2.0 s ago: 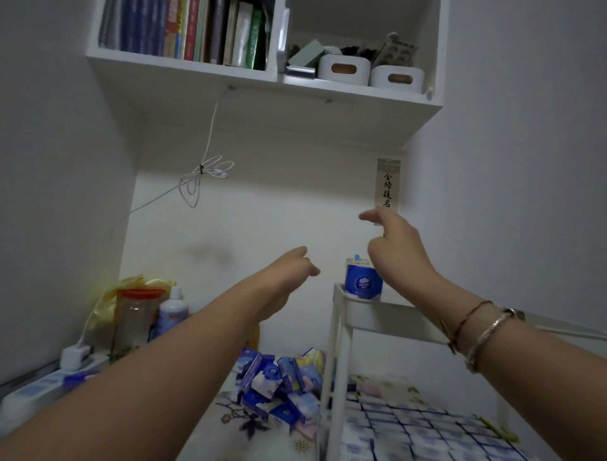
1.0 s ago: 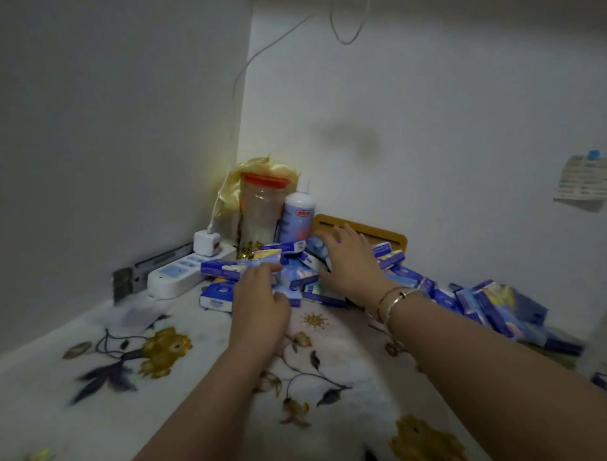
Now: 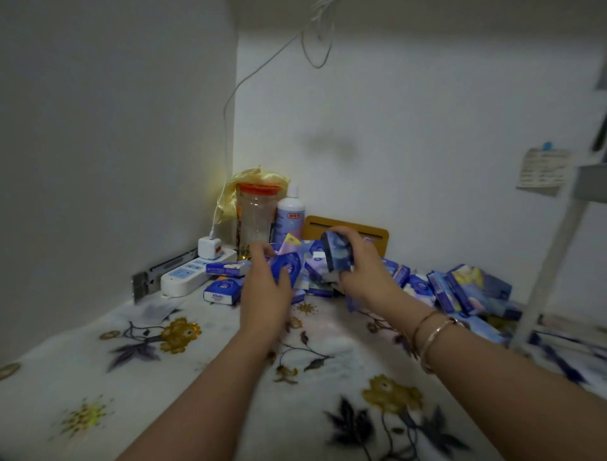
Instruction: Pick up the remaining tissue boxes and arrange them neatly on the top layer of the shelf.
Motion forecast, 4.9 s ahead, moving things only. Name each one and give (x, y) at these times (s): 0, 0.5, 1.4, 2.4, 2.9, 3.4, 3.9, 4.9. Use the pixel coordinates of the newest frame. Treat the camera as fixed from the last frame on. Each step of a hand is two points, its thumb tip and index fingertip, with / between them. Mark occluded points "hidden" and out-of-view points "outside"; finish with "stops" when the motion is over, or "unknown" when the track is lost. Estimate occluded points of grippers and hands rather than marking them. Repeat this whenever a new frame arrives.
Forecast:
dark blue patterned tissue pack: (337, 251) (455, 239) outside hidden hidden hidden hidden hidden
blue and pink tissue packs: (285, 266) (441, 312) (481, 353) (532, 388) (508, 341) hidden outside outside
left hand: (285, 265)/(277, 252) (457, 293)/(442, 305) (484, 340)/(467, 349) (536, 369)/(522, 364) (513, 315)/(477, 311) unknown
right hand: (339, 272)/(329, 230) (429, 264)/(454, 216) outside (558, 355)/(562, 379) outside unknown

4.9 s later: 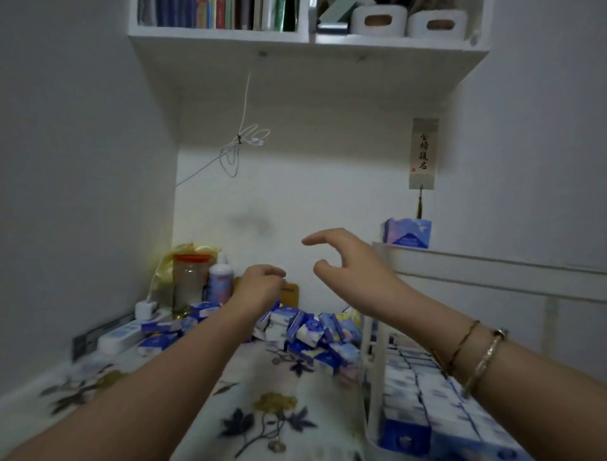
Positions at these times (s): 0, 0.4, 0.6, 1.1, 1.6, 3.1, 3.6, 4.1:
blue and purple tissue packs: hidden (237, 328) (237, 328) (241, 333) (267, 305) (420, 223) (420, 236) (415, 239)
left hand: (284, 280)/(287, 273) (232, 345)/(242, 332) (239, 350)/(252, 338) (235, 338)/(235, 333) (253, 309)/(253, 294) (398, 241)/(424, 232) (397, 242)/(424, 242) (391, 197)/(411, 238)
right hand: (316, 255)/(299, 233) (284, 343)/(296, 327) (292, 342)/(304, 318) (291, 336)/(295, 325) (302, 296)/(296, 299) (413, 225)/(399, 202) (407, 224)/(409, 241) (420, 203)/(411, 225)

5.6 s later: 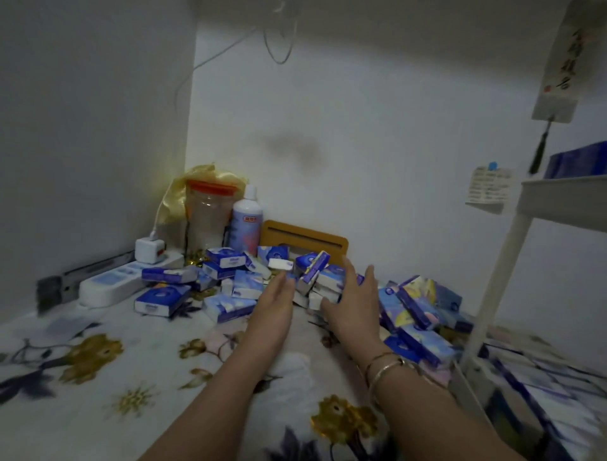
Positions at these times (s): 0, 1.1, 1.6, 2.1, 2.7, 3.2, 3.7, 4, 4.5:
blue and orange tissue packs: hidden (269, 294) (257, 290) (283, 304) (348, 305) outside outside outside outside
left hand: (291, 273)/(288, 265) (271, 285)/(278, 280) (295, 291)/(272, 281) (301, 302)/(284, 285) (364, 332)/(349, 284) outside outside/(604, 112) outside (606, 150)/outside
right hand: (324, 298)/(345, 256) (288, 284)/(285, 261) (310, 304)/(341, 295) (298, 293)/(301, 282) (346, 260)/(337, 303) outside outside outside outside

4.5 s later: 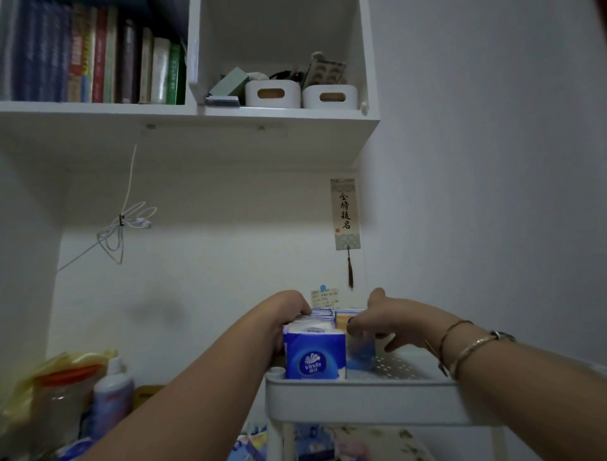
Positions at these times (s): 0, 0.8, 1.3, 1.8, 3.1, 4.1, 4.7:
left hand: (306, 314)/(304, 324) (279, 293)/(281, 291) (100, 415)/(130, 391) outside outside outside outside/(76, 423)
right hand: (350, 331)/(367, 305) (372, 289)/(355, 280) (129, 358)/(102, 339) outside/(160, 458) outside (163, 460)/(162, 451) (89, 449)/(108, 427)

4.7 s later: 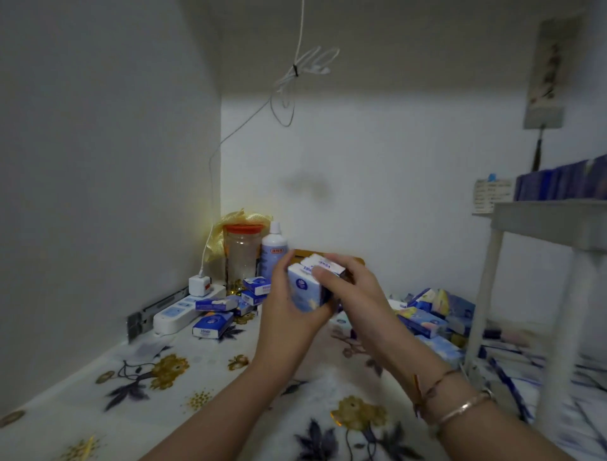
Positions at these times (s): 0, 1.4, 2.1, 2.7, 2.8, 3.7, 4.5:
light blue tissue packs: (314, 282) outside outside stops
yellow and blue tissue packs: (296, 295) (296, 295) (296, 295) (296, 295) (296, 295) (296, 301) (287, 320)
left hand: (338, 296)/(298, 246) outside/(589, 169) (524, 109)/(520, 114) (264, 294)/(271, 282) (255, 318)/(256, 300) (273, 316)/(265, 317) (287, 308)/(268, 297)
right hand: (315, 266)/(318, 256) outside outside (356, 286)/(346, 262) (334, 319)/(330, 296) (305, 311)/(302, 292) (305, 322)/(299, 306)

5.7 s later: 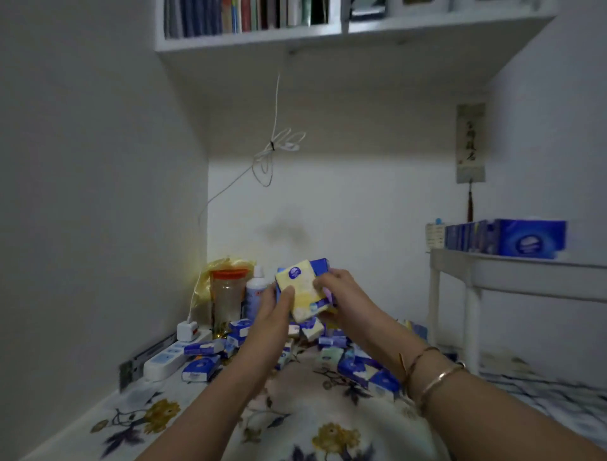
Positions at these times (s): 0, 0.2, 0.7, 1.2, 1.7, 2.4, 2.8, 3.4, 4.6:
yellow and blue tissue packs: (304, 289) (338, 239) (526, 165) (590, 229) (568, 245) (596, 233) (596, 233) hidden hidden
pale green tissue pack: (332, 356) (332, 356) (332, 356) (332, 356) (332, 356) (332, 356) (332, 356) (327, 357) (298, 355)
left hand: (290, 285)/(298, 277) (322, 232)/(330, 221) (524, 132)/(486, 147) (519, 213)/(543, 220) (513, 218)/(510, 232) (399, 213)/(396, 219) (297, 321)/(296, 320) (294, 348)/(300, 351) (307, 344)/(296, 345)
right hand: (310, 278)/(309, 278) (346, 230)/(345, 222) (542, 164)/(513, 139) outside/(551, 229) (577, 254)/(542, 250) (478, 202)/(434, 164) (336, 313)/(328, 300) (321, 363)/(333, 336) (342, 367)/(360, 343)

